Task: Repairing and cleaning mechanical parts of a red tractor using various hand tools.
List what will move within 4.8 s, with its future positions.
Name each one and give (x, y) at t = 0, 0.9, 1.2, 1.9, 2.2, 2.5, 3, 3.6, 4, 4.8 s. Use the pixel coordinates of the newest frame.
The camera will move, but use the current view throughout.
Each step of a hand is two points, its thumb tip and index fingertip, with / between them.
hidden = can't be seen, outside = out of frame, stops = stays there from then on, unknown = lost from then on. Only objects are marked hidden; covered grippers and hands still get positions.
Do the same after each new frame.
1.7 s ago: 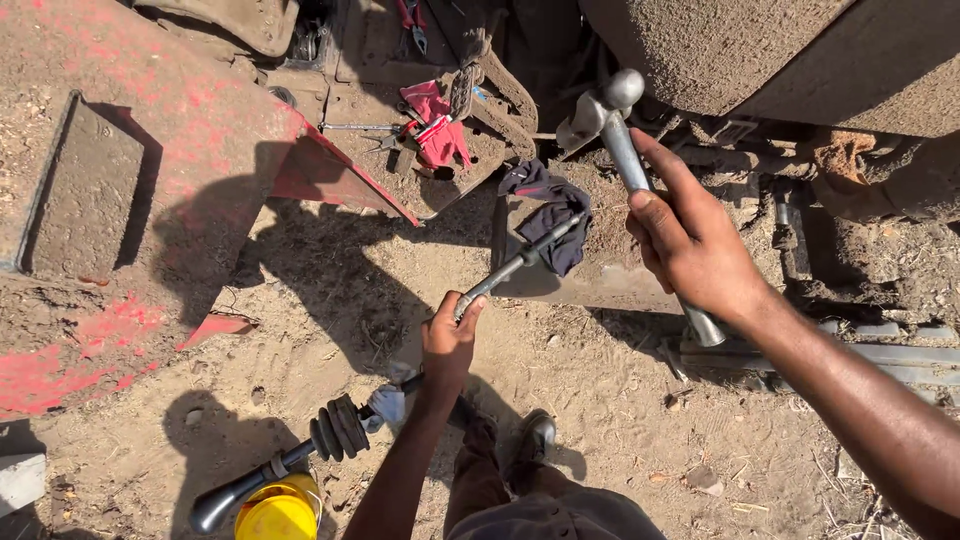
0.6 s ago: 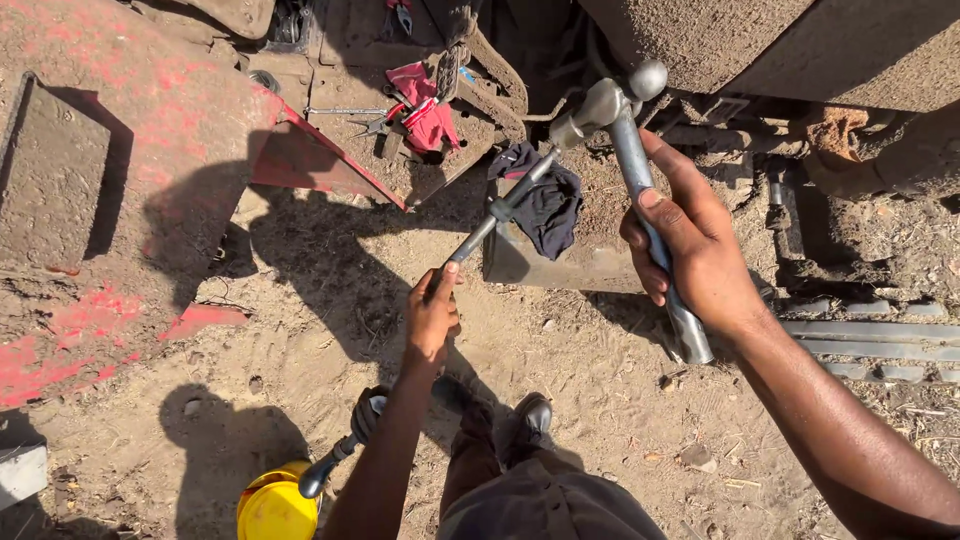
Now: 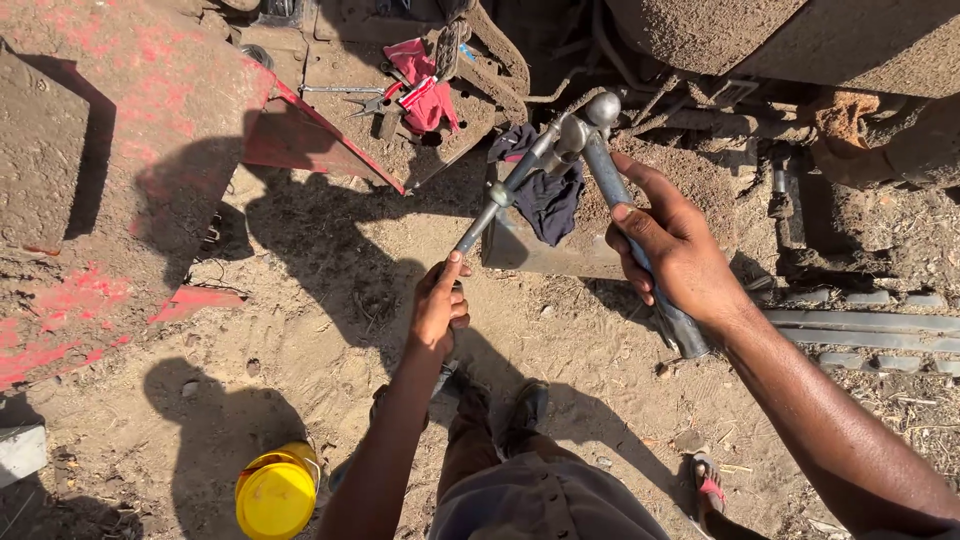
metal gear lever with rubber boot: (462, 249) (421, 245) (403, 221) (381, 210) (375, 192) (421, 171) (489, 182) (497, 202) (492, 206) (515, 202)
pinkish-red rag: (422, 90) (422, 90) (422, 90) (423, 94) (402, 31) (466, 109) (517, 112) (538, 165) (542, 160) (486, 187)
left hand: (452, 257)/(467, 277) (410, 255)/(433, 276) (391, 236)/(413, 255) (371, 222)/(394, 240) (369, 204)/(394, 219) (414, 188)/(436, 201) (485, 196)/(504, 215) (493, 220)/(513, 238) (489, 228)/(511, 243) (500, 217)/(524, 236)
right hand: (619, 209)/(615, 161) (627, 203)/(630, 176) (499, 153)/(507, 147) (433, 86)/(427, 89) (426, 11)/(426, 16) (472, 83)/(467, 81) (522, 78)/(525, 78) (541, 121)/(538, 104) (540, 74)/(529, 71) (541, 101)/(514, 102)

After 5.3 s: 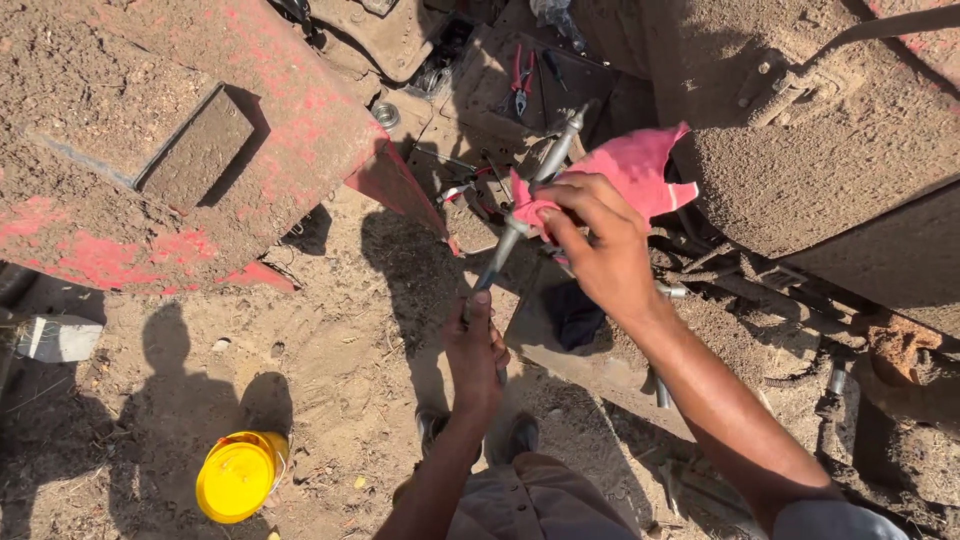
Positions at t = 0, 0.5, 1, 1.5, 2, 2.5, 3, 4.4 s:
metal gear lever with rubber boot: (485, 282) (482, 304) (475, 301) (475, 300) (466, 281) (465, 275) (511, 290) (505, 290)
pinkish-red rag: (622, 174) (491, 258) (489, 263) (525, 292) (593, 204) (570, 239) (565, 230) (601, 279)
left hand: (481, 297)/(486, 319) (491, 309)/(489, 316) (484, 304)/(480, 313) (484, 303)/(479, 311) (469, 290)/(472, 303) (460, 290)/(472, 310) (501, 302)/(508, 328) (497, 301)/(496, 318)
right hand: (555, 210)/(557, 192) (518, 221)/(527, 214) (507, 243)/(512, 232) (541, 279)/(522, 250) (564, 230)/(569, 223) (567, 213)/(563, 210) (604, 142)/(611, 143) (580, 257)/(558, 228)

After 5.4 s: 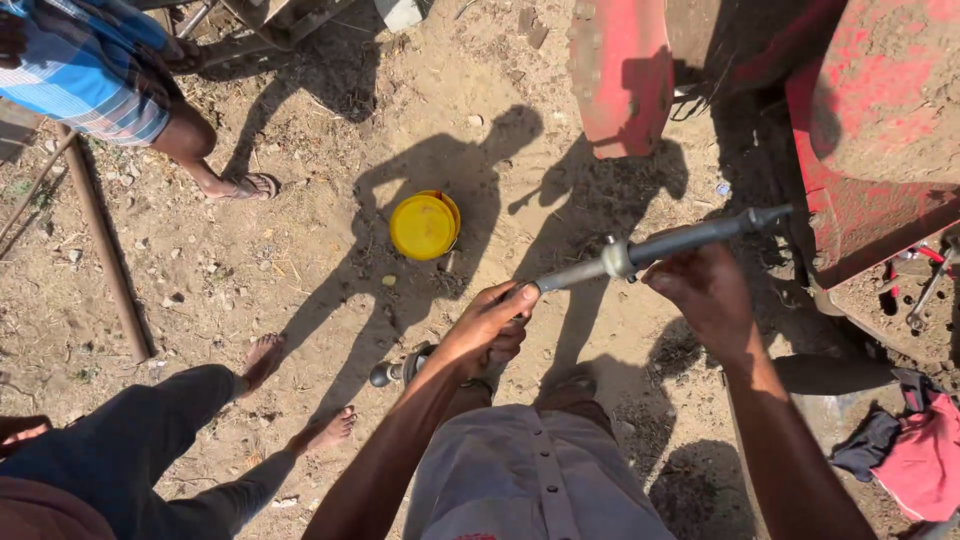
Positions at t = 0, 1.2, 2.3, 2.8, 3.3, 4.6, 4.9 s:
metal gear lever with rubber boot: (549, 282) (389, 237) (391, 238) (389, 237) (393, 244) (388, 192) (407, 185)
yellow bucket lid: (423, 226) (411, 236) (348, 288) stops
left hand: (532, 289)/(524, 315) (386, 239)/(390, 247) (388, 238)/(393, 249) (385, 238)/(391, 250) (390, 241)/(389, 258) (380, 196)/(384, 213) (394, 189)/(397, 207)
right hand: (647, 287)/(658, 253) (436, 214)/(442, 213) (441, 221)/(434, 217) (438, 258)/(438, 248) (445, 258)/(439, 253) (442, 162)/(428, 151) (419, 154)/(427, 160)

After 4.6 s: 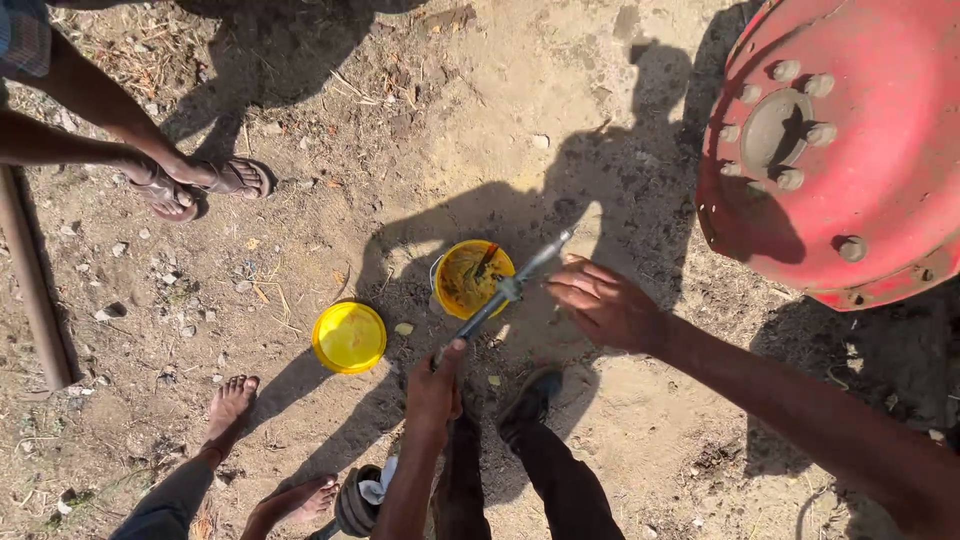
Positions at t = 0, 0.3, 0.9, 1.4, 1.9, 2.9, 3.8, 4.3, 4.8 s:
metal gear lever with rubber boot: (466, 330) (531, 388) outside outside outside outside outside outside outside
left hand: (459, 344)/(454, 353) (516, 405)/(504, 410) outside/(607, 513) outside outside outside outside outside outside
right hand: (565, 318)/(545, 294) (581, 377)/(575, 362) outside outside outside outside outside outside outside

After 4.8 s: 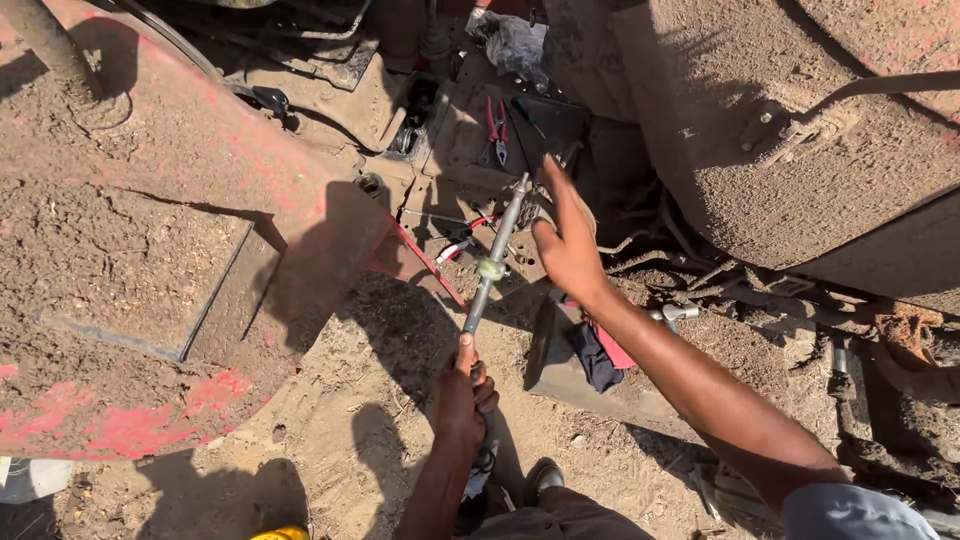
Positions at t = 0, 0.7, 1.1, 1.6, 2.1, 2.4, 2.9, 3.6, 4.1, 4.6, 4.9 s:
metal gear lever with rubber boot: (473, 322) (501, 273) (511, 266) (529, 269) (521, 267) (508, 272) (510, 273) (555, 280) (563, 273) stops
left hand: (464, 336)/(474, 361) (497, 284)/(499, 311) (508, 275)/(513, 301) (521, 280)/(529, 305) (511, 281)/(522, 306) (495, 284)/(508, 312) (501, 283)/(512, 311) (539, 288)/(543, 319) (546, 279)/(550, 311) (543, 275)/(554, 308) (551, 276)/(559, 310)
right hand: (538, 229)/(527, 175) (557, 245)/(520, 232) (582, 223)/(545, 193) (571, 215)/(542, 174) (549, 257)/(559, 188) (567, 250)/(544, 205) (597, 235)/(568, 207) (593, 228)/(574, 223) (617, 235)/(596, 209) (670, 169)/(581, 154) (693, 123)/(583, 110)

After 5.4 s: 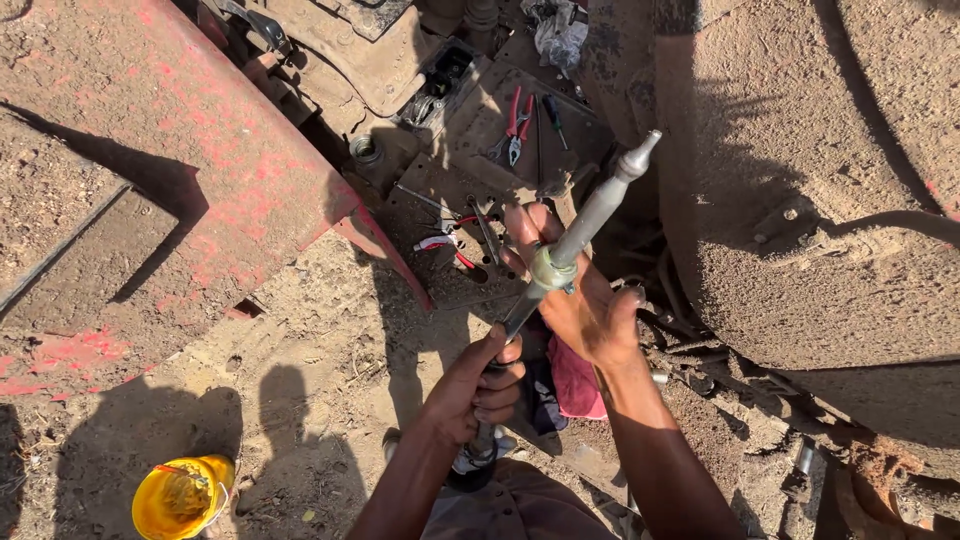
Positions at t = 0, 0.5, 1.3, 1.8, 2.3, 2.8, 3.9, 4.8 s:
metal gear lever with rubber boot: (514, 321) (528, 314) (513, 304) (497, 299) (499, 315) (502, 319) (492, 322) (444, 189)
left hand: (495, 325)/(500, 363) (504, 317)/(508, 355) (493, 314)/(494, 349) (487, 314)/(487, 338) (504, 324)/(501, 338) (513, 325)/(508, 340) (493, 333)/(492, 349) (435, 205)/(460, 238)
right hand: (647, 301)/(533, 216) (736, 233)/(637, 144) (588, 316)/(591, 256) (611, 281)/(586, 221) (635, 279)/(584, 224) (594, 286)/(568, 250) (601, 334)/(578, 241) (539, 370)/(548, 313)

